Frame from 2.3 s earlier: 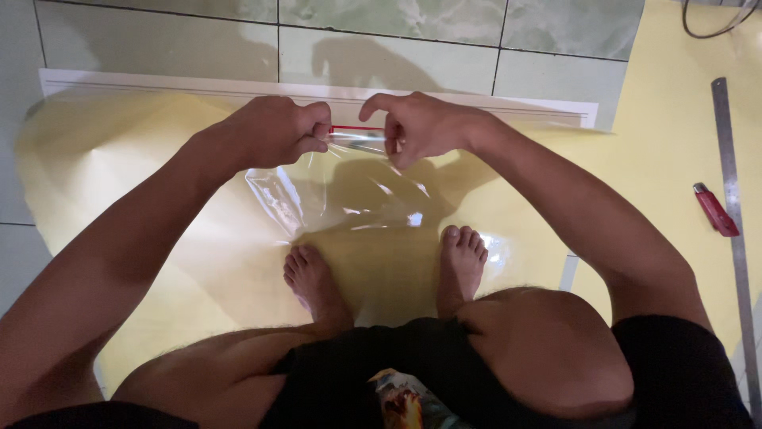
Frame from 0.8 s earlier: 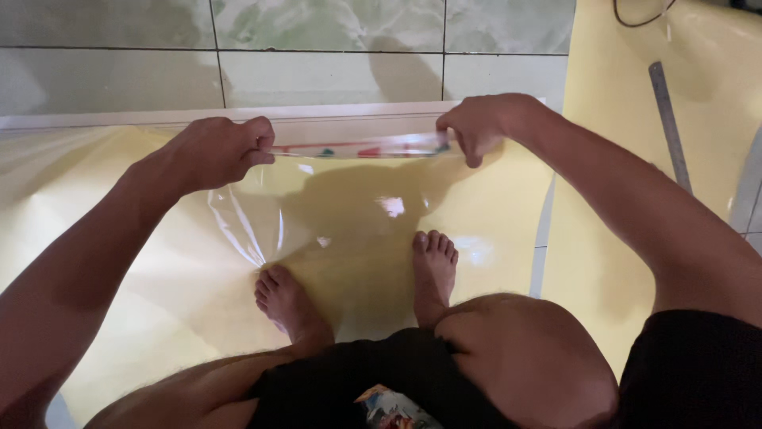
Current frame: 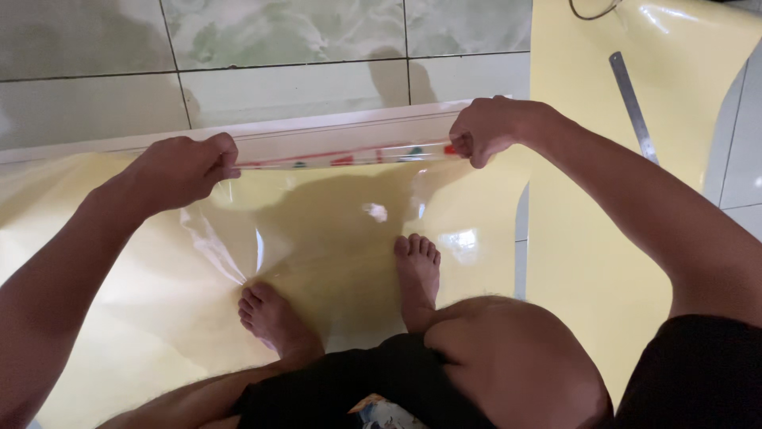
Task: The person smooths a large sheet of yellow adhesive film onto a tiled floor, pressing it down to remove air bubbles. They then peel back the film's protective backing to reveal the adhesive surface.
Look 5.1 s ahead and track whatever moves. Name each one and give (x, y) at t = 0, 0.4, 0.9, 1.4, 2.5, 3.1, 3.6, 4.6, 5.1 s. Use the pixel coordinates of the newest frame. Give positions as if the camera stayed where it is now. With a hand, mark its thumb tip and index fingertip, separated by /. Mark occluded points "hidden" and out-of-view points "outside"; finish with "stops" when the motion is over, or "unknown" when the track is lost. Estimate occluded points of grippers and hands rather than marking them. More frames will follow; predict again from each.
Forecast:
left hand: (234, 176)/(220, 174) (235, 176)/(220, 173) (236, 176)/(220, 170) (234, 177)/(217, 171) (231, 176)/(211, 171) (227, 179)/(210, 177) (222, 183)/(205, 180) (227, 183)/(209, 182) (230, 179)/(210, 174)
right hand: (487, 162)/(478, 161) (489, 156)/(472, 160) (497, 157)/(486, 160) (508, 164)/(504, 161) (547, 155)/(546, 141) (563, 155)/(568, 136) (439, 126)/(436, 77) (499, 158)/(482, 161) (536, 164)/(517, 163)

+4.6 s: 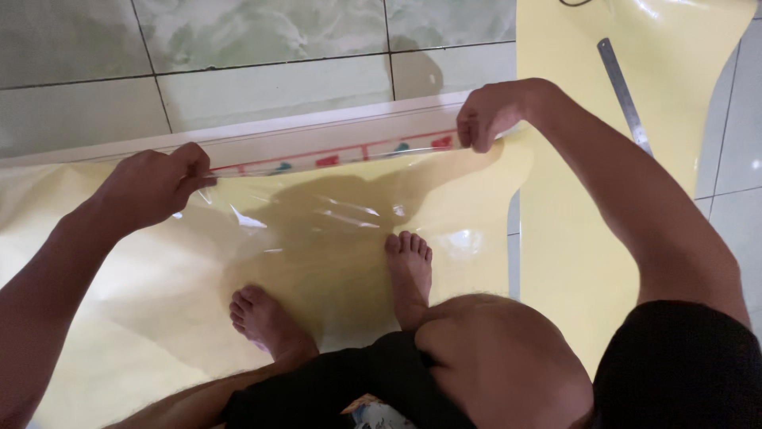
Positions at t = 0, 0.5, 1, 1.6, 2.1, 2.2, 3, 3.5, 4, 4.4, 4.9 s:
large yellow-backed clear adhesive film sheet: (262, 276) (266, 276) (268, 276) (267, 276) (265, 275) (265, 275) (263, 276) (258, 278) (235, 280) (213, 285) (198, 284)
left hand: (212, 186)/(194, 185) (215, 182)/(195, 178) (216, 180)/(196, 174) (212, 181)/(192, 179) (212, 180)/(193, 178) (214, 179)/(194, 177) (213, 179)/(196, 177) (213, 185)/(197, 178) (206, 182)/(203, 165) (197, 186)/(209, 171) (211, 198)/(208, 178)
right hand: (486, 151)/(470, 155) (524, 156)/(507, 155) (551, 155)/(550, 154) (516, 163)/(503, 123) (515, 154)/(513, 112) (518, 151)/(519, 110) (542, 143)/(559, 104) (547, 141)/(563, 109) (545, 140)/(555, 118) (540, 100)/(531, 98) (224, 201)/(229, 175)

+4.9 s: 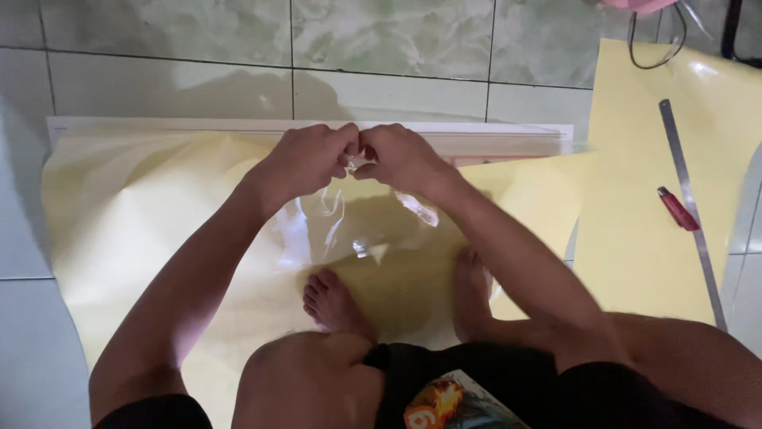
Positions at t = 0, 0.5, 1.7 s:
left hand: (340, 181)/(345, 162) (309, 188)/(309, 151) (250, 185)/(244, 163)
right hand: (355, 185)/(359, 163) (362, 180)/(362, 170) (360, 180)/(362, 180)

